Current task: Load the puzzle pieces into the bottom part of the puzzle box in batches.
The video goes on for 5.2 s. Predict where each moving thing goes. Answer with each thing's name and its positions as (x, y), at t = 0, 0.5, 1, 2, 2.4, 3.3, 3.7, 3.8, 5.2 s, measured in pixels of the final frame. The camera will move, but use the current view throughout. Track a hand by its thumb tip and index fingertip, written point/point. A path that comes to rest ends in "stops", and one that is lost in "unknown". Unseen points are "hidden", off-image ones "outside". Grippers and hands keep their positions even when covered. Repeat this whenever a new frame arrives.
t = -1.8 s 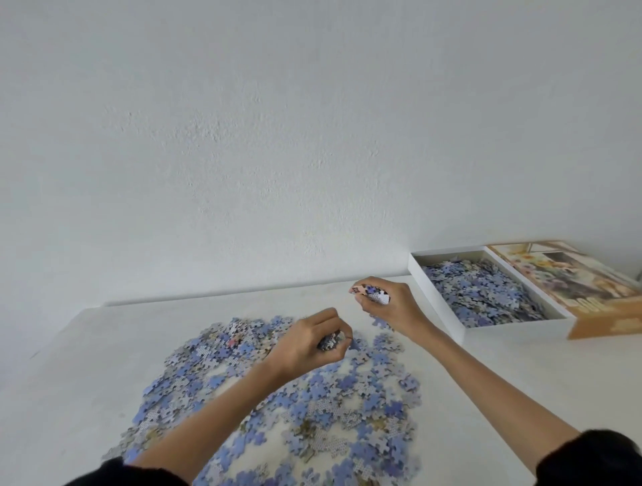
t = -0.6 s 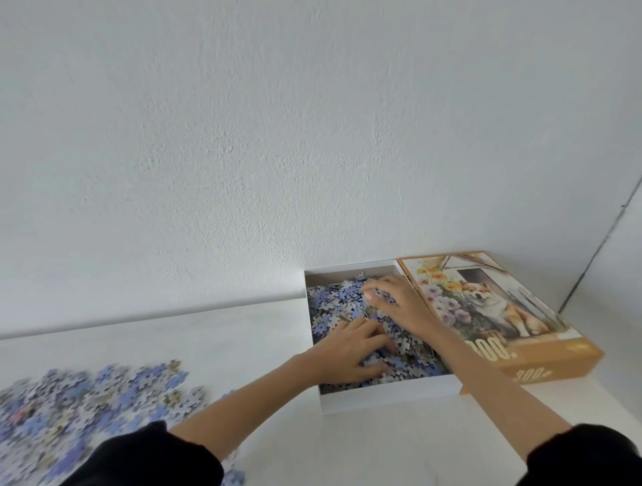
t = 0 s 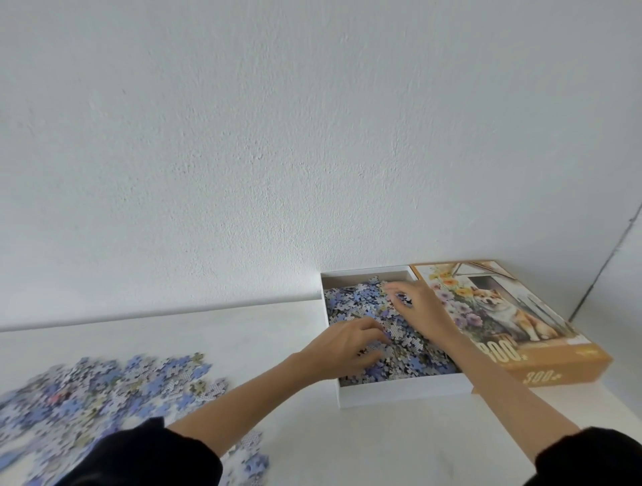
pile of loose puzzle pieces: (110, 411) (110, 411) (110, 411) (101, 469) (112, 468) outside outside outside outside
left hand: (386, 348)/(388, 339) (282, 352)/(294, 350) (74, 438)/(101, 412) outside/(50, 347) (61, 378)/(91, 365) outside outside outside outside
right hand: (390, 295)/(382, 284) (303, 305)/(294, 293) (122, 415)/(145, 368) (115, 363)/(128, 342) (99, 381)/(105, 359) (116, 421)/(161, 392) (206, 396)/(219, 377) (212, 402)/(226, 383) outside

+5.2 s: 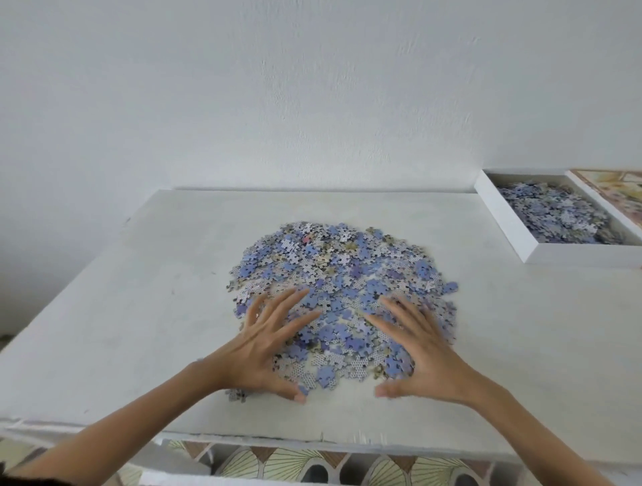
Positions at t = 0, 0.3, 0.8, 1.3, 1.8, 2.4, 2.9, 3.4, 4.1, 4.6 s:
pile of loose puzzle pieces: (341, 301) (340, 293) (334, 297) (334, 295) (335, 296) (335, 281) stops
handful of puzzle pieces: hidden hidden hidden hidden hidden (303, 296) (313, 280) (379, 248) (559, 207) (556, 217)
handful of puzzle pieces: hidden hidden hidden hidden hidden (372, 286) (372, 247) (433, 208) (594, 169) (567, 184)
left hand: (309, 394)/(323, 305) (333, 367)/(338, 296) (253, 379)/(268, 305) (285, 326)/(279, 268) (311, 326)/(307, 257) (322, 307)/(313, 290) (332, 281)/(334, 280) (401, 252)/(402, 252) (585, 211)/(573, 212) (584, 227)/(567, 217)
right hand: (377, 395)/(365, 312) (353, 374)/(350, 304) (343, 330)/(332, 307) (379, 297)/(376, 264) (369, 326)/(368, 261) (359, 297)/(353, 284) (357, 257)/(349, 236) (415, 215)/(413, 198) (575, 175)/(573, 159) (551, 185)/(545, 180)

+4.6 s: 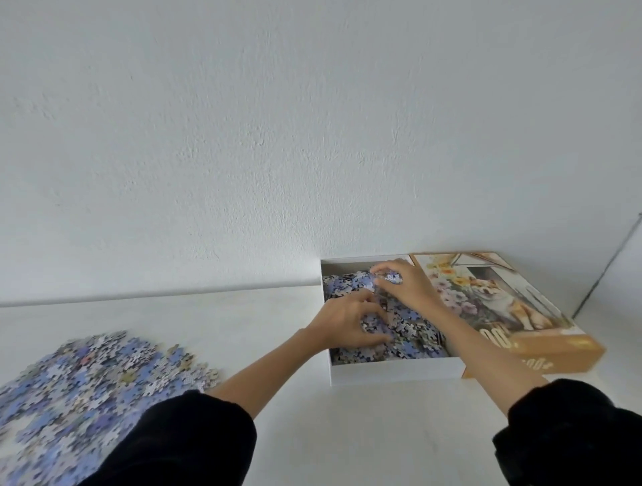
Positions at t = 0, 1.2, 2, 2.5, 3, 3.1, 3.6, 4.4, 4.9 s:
handful of puzzle pieces: hidden hidden hidden (66, 444) (102, 401) (101, 400) (94, 393) (185, 342) (360, 270)
handful of puzzle pieces: hidden hidden hidden hidden hidden outside outside (104, 403) (319, 314)
left hand: (394, 336)/(386, 320) (237, 350)/(246, 347) outside/(2, 427) outside/(15, 451) outside/(47, 446) outside/(46, 463) outside (126, 411)/(134, 400) (337, 326)/(337, 320)
right hand: (373, 280)/(370, 274) (259, 296)/(251, 302) outside/(41, 406) (23, 469)/(60, 431) (90, 407)/(79, 394) (85, 405)/(80, 389) (70, 400)/(74, 382) (167, 349)/(164, 341) (342, 274)/(342, 267)

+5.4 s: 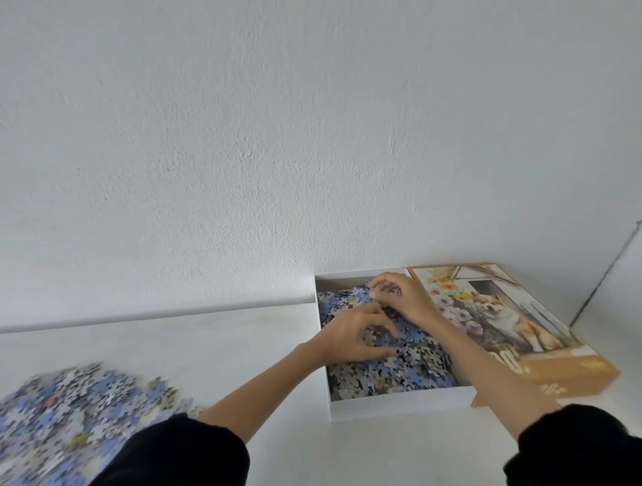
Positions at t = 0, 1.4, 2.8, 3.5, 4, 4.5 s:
pile of loose puzzle pieces: (80, 421) (80, 421) outside outside outside outside
left hand: (398, 350)/(398, 336) (13, 446)/(50, 438) outside outside outside outside
right hand: (370, 295)/(369, 291) (109, 409)/(102, 408) outside outside outside outside

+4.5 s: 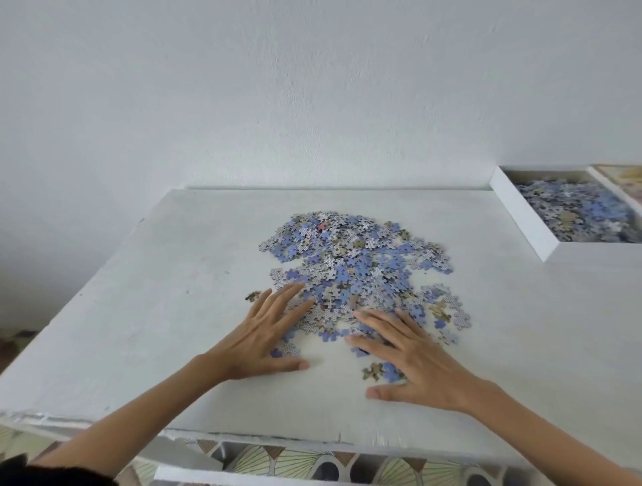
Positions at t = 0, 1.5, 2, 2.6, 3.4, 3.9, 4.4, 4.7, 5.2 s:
pile of loose puzzle pieces: (353, 281) (357, 277) (357, 271) (348, 255) stops
handful of puzzle pieces: hidden hidden (354, 310) (355, 311) (351, 299) (390, 268) (517, 221) (592, 201) hidden
handful of puzzle pieces: hidden hidden (396, 302) (396, 297) (406, 263) (435, 220) (561, 172) (620, 156) hidden
left hand: (310, 360)/(315, 296) (355, 350)/(344, 266) (372, 337)/(369, 274) (373, 332)/(362, 290) (365, 302)/(371, 291) (411, 267)/(417, 256) (540, 222)/(548, 211) (611, 205)/(621, 194) (619, 233)/(612, 216)
right hand: (361, 389)/(343, 330) (400, 351)/(402, 270) (385, 321)/(374, 271) (387, 312)/(372, 275) (384, 270)/(383, 258) (414, 226)/(413, 218) (536, 178)/(535, 171) (593, 162)/(593, 156) (568, 180)/(551, 184)

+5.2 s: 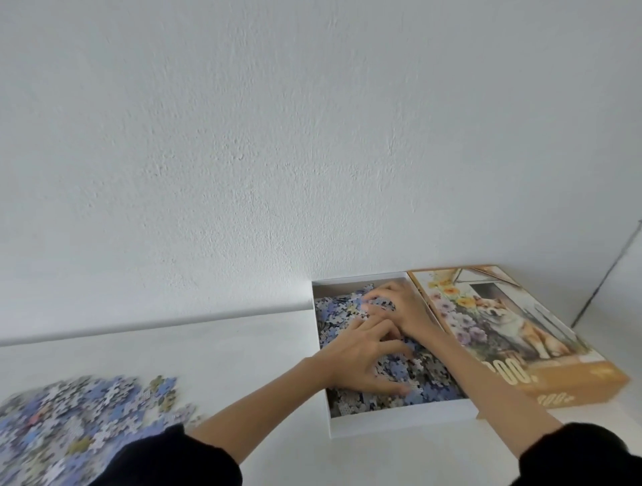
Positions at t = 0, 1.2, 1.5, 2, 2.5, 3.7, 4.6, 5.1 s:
pile of loose puzzle pieces: (80, 426) (80, 426) (80, 426) (80, 426) outside outside outside outside
left hand: (410, 385)/(411, 352) (331, 369)/(348, 371) (222, 398)/(244, 393) outside outside outside/(33, 396) outside/(22, 422) outside
right hand: (364, 307)/(361, 304) (348, 292)/(342, 288) (259, 325)/(248, 321) (104, 437)/(149, 387) (52, 458)/(109, 402) (62, 403)/(64, 383) outside/(109, 421) outside

